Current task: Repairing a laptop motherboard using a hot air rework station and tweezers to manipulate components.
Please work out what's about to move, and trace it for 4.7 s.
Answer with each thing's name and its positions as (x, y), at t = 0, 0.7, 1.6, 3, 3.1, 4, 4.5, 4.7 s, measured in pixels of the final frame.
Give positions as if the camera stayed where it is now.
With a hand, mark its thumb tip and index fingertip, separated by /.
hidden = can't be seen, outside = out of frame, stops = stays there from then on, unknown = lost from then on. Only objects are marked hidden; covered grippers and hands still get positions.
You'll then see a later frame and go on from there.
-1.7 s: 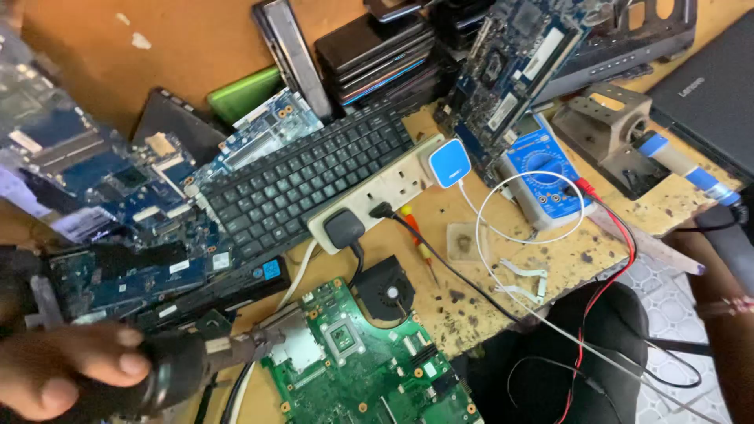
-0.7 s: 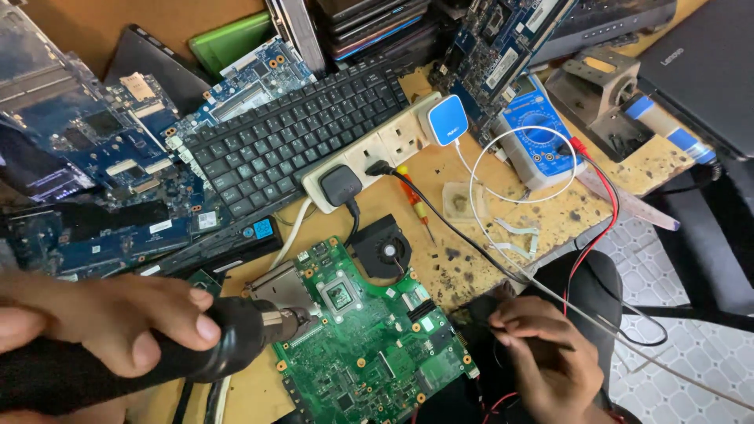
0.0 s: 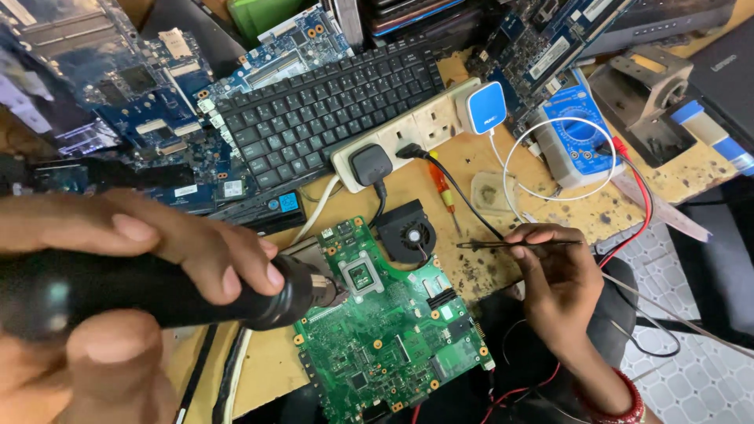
black hot air gun: (165, 292) (222, 259) (245, 244) (211, 217) (217, 218) (228, 236) (234, 233) (234, 234)
black tweezers: (516, 244) (519, 272) (516, 308) (549, 304) (547, 305) (459, 276) (426, 258) (419, 256)
left hand: (119, 308)/(122, 212) (225, 262)/(235, 206) (259, 246)/(267, 197) (224, 215)/(233, 174) (230, 216)/(238, 175) (241, 238)/(251, 193) (249, 234)/(260, 195) (249, 235)/(259, 195)
right hand: (517, 249)/(535, 245) (514, 276)/(536, 270) (506, 312)/(536, 311) (548, 306)/(582, 309) (540, 306)/(574, 310) (459, 286)/(472, 278) (426, 264)/(434, 261) (416, 262)/(421, 258)

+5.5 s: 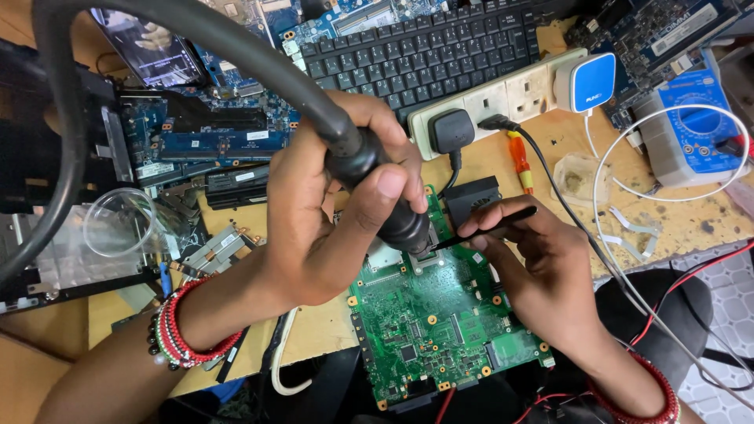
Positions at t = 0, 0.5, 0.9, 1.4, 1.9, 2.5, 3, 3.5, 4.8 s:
black tweezers: (483, 230) (476, 227) (473, 225) (475, 226) (477, 224) (530, 283) (487, 285) stops
right hand: (476, 236)/(482, 230) (468, 234)/(473, 224) (464, 234)/(473, 220) (466, 233)/(473, 224) (467, 233)/(474, 219) (541, 296)/(560, 293) (483, 287)/(498, 287) (476, 282)/(490, 283) (473, 282)/(487, 285)

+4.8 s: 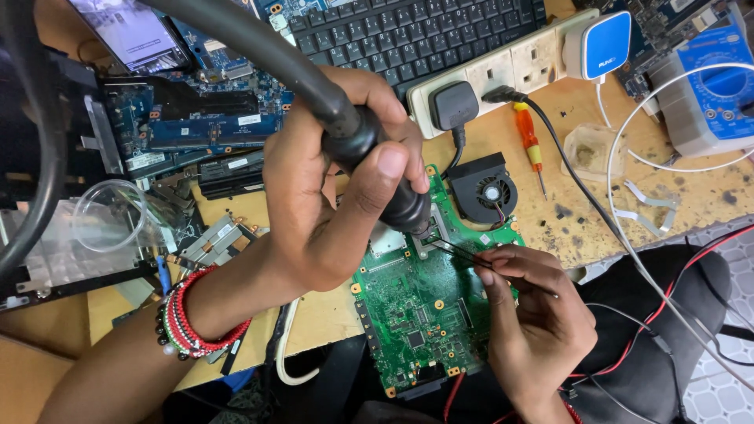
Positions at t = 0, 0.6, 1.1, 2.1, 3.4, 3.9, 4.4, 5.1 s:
black tweezers: (492, 267) (502, 269) (500, 274) (511, 274) (501, 256) (498, 255) (534, 253) (518, 260)
right hand: (482, 268)/(497, 271) (495, 268)/(511, 276) (493, 276)/(510, 281) (503, 275)/(518, 280) (507, 266)/(510, 260) (503, 261)/(506, 258) (548, 259)/(557, 255) (521, 268)/(527, 268)

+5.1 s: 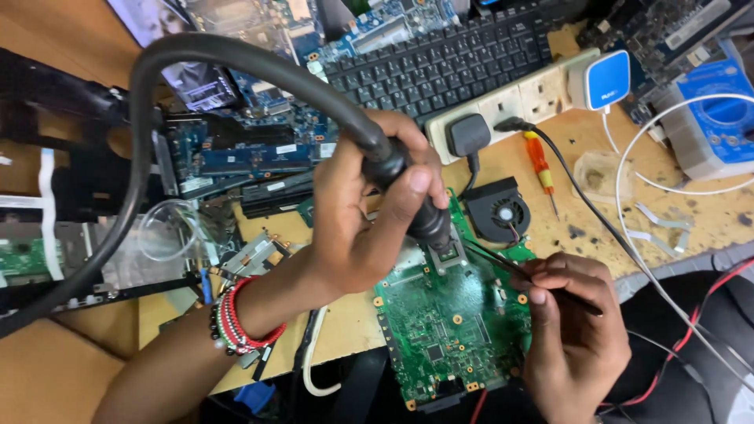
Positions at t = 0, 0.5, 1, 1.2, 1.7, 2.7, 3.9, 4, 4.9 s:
black tweezers: (530, 277) (516, 279) (512, 279) (510, 278) (509, 278) (516, 281) (535, 279) (536, 279) (532, 271)
right hand: (534, 284)/(539, 284) (512, 280)/(522, 282) (506, 279)/(517, 282) (504, 281)/(518, 278) (504, 278)/(513, 279) (507, 280)/(516, 283) (531, 280)/(546, 287) (532, 279)/(546, 286) (534, 277)/(545, 272)

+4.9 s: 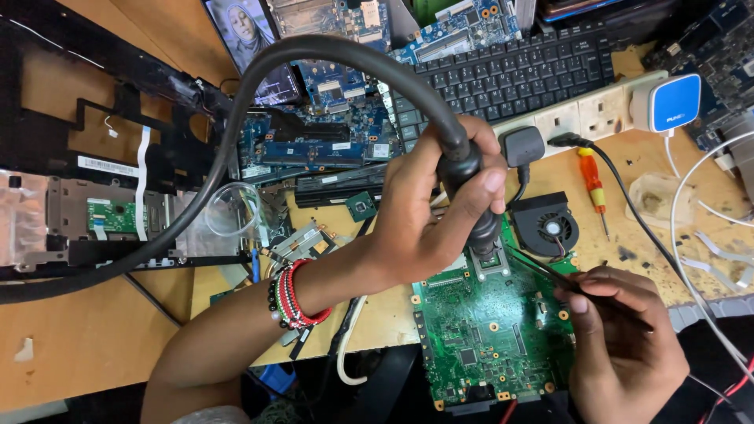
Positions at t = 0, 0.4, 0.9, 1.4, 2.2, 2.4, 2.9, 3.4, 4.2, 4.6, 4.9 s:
black tweezers: (575, 286) (576, 286) (573, 286) (571, 289) (556, 282) (555, 281) (555, 281) (556, 283) (604, 296) (651, 289) (624, 259)
right hand: (577, 292)/(589, 288) (578, 292)/(590, 288) (570, 291)/(581, 291) (577, 293)/(602, 287) (572, 289)/(585, 287) (570, 287)/(581, 287) (569, 285)/(579, 287) (569, 285)/(578, 289) (618, 301)/(636, 306) (663, 302)/(682, 301) (638, 264)/(648, 254)

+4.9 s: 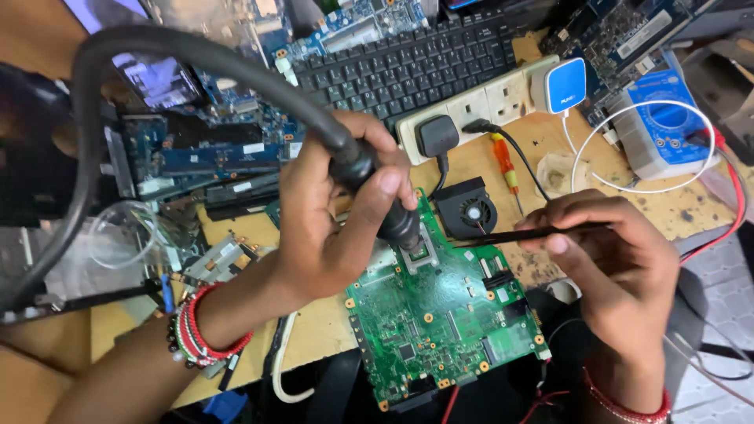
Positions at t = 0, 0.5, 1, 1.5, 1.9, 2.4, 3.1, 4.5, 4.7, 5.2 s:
black tweezers: (536, 233) (490, 233) (478, 235) (476, 234) (474, 233) (506, 232) (626, 192) (616, 193) stops
left hand: (392, 174)/(390, 150) (385, 172)/(383, 146) (385, 170)/(383, 148) (384, 170)/(383, 149) (386, 173)/(384, 147) (387, 171)/(386, 150) (383, 173)/(372, 151) stops
right hand: (548, 236)/(555, 226) (505, 237)/(513, 225) (506, 230)/(505, 229) (502, 228)/(502, 229) (502, 228)/(502, 229) (537, 228)/(539, 230) (639, 199)/(648, 195) (624, 203)/(627, 197) stops

